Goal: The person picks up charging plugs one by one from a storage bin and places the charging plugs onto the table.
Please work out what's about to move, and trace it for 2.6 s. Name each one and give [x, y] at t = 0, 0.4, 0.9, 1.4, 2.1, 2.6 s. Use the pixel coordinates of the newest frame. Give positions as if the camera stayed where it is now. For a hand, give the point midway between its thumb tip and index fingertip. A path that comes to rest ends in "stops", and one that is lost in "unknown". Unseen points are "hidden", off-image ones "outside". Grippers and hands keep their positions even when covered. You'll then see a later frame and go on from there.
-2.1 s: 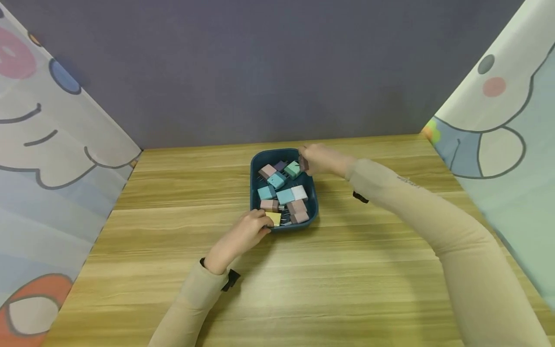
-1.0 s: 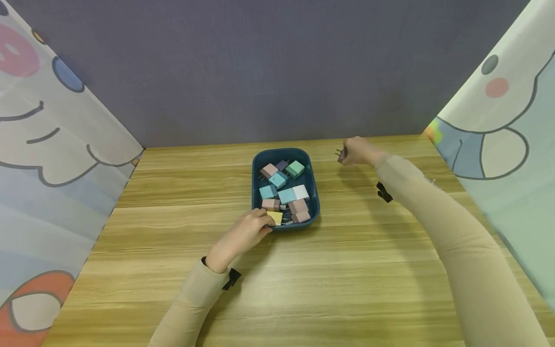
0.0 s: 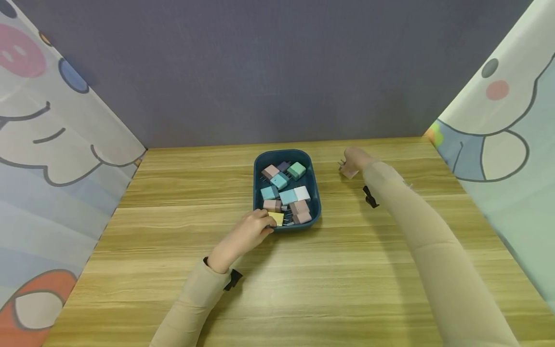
right hand: [350, 168] [350, 170] [349, 172] [348, 172] [344, 160] [334, 151]

